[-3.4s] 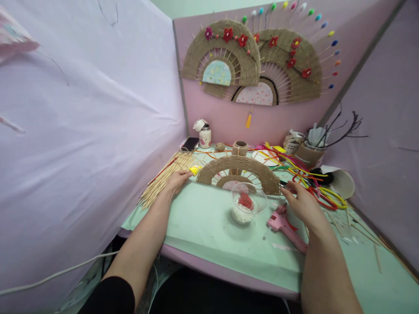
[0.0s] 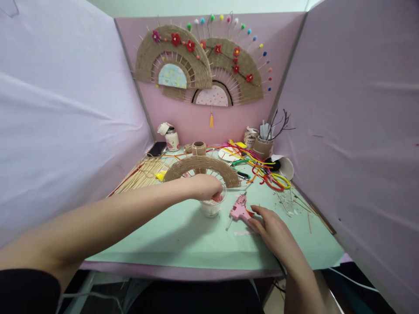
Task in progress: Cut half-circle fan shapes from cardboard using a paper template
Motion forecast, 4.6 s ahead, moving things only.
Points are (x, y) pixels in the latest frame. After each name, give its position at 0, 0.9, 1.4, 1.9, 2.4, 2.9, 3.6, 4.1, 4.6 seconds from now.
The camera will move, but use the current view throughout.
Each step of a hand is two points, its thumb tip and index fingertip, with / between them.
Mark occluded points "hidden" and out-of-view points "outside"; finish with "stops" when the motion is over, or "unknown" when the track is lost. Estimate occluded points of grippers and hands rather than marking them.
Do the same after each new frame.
pink hot glue gun: (241, 211) (240, 212) (254, 214) (217, 244) (211, 246) (213, 249) (208, 256) (206, 254) (205, 253)
small pearl bead: hidden (176, 202) (180, 212) (171, 213) (165, 216) (166, 219) (163, 221) stops
right hand: (250, 216)/(249, 208) (246, 221)/(247, 212) (259, 222)/(255, 217) (201, 243)/(200, 245) (189, 246)/(187, 257) (189, 251)/(186, 241) (186, 260)/(190, 270) (185, 250)/(183, 249) (186, 252)/(186, 260)

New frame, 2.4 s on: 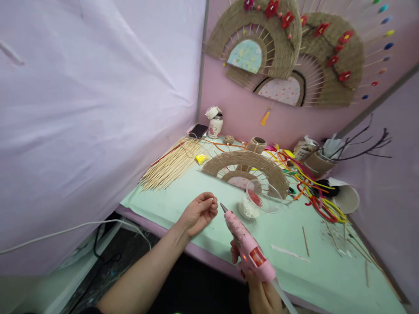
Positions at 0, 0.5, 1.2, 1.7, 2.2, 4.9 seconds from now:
pink hot glue gun: (247, 245) (247, 248) (241, 252) (239, 250) (237, 248) hidden
small pearl bead: (213, 200) (214, 204) (212, 205) (213, 205) (212, 207) (212, 209)
left hand: (213, 200)/(211, 197) (213, 204)/(212, 201) (211, 200)/(213, 205) (212, 199)/(215, 206) (211, 199)/(215, 209) (211, 203)/(215, 213)
right hand: (228, 237)/(219, 244) (227, 241)/(217, 229) (221, 248)/(220, 258) (221, 239)/(214, 235) (222, 240)/(216, 246) unknown

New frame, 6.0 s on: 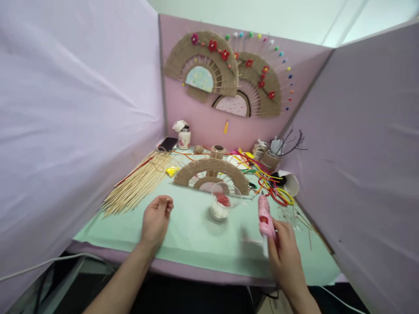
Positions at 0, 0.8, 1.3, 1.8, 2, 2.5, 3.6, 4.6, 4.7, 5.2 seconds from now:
pink hot glue gun: (265, 218) (256, 220) stops
small pearl bead: (168, 200) (161, 178) (160, 176) (162, 175) (161, 175) (162, 175) (168, 178) hidden hidden hidden
left hand: (167, 194)/(169, 201) (163, 174)/(163, 180) (161, 173)/(162, 177) (162, 172)/(163, 177) (162, 172)/(164, 177) (163, 173)/(165, 179) (170, 175)/(169, 181) stops
right hand: (264, 231)/(261, 221) (268, 194)/(266, 189) (231, 163)/(227, 162) (222, 165)/(224, 164) (220, 166)/(222, 164) (224, 168)/(223, 169) stops

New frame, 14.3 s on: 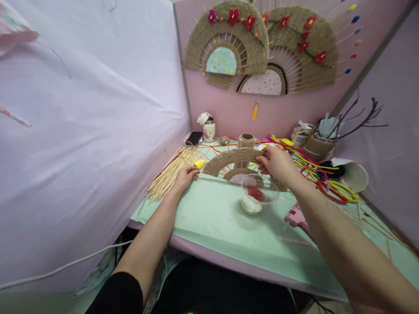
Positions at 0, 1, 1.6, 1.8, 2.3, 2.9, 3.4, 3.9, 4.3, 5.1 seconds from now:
left hand: (198, 170)/(200, 169) (196, 171)/(200, 170) (198, 173)/(200, 170) (198, 172)/(200, 170) (198, 172)/(200, 171) (198, 172)/(200, 171) (198, 174)/(200, 173) (196, 176)/(198, 169) (189, 173)/(194, 169) (191, 179)/(189, 164)

